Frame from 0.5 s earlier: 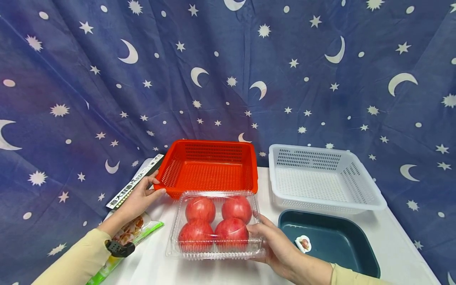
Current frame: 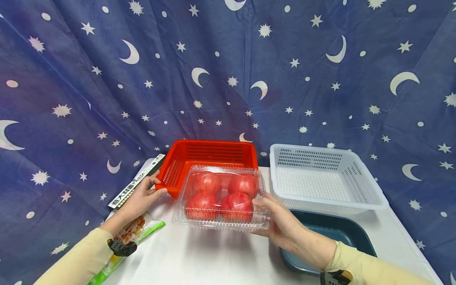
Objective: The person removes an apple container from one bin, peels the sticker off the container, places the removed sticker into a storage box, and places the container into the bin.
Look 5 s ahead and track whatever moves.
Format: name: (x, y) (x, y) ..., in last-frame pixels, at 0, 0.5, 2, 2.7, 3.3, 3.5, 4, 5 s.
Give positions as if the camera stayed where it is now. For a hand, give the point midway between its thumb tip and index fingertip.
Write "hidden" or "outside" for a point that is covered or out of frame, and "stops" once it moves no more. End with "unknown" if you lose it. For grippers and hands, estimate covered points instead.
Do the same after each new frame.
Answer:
clear plastic container of red apples: (221, 197) (226, 175) (225, 153) (219, 152) (215, 154) (214, 155) (212, 159) (209, 166)
right hand: (254, 194) (254, 176) (248, 155) (241, 152) (235, 152) (233, 153) (230, 156) (226, 160)

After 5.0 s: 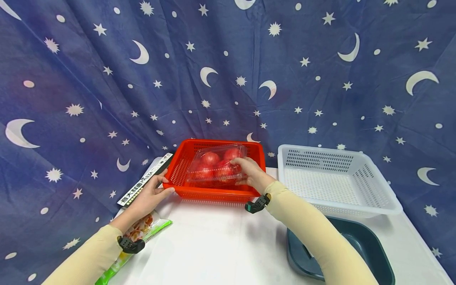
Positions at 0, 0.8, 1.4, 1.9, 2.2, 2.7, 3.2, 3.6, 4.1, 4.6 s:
right hand: (233, 160) (233, 163) (235, 166) (236, 168) (236, 170) (237, 167) (238, 162) (243, 160) (253, 162) (270, 167)

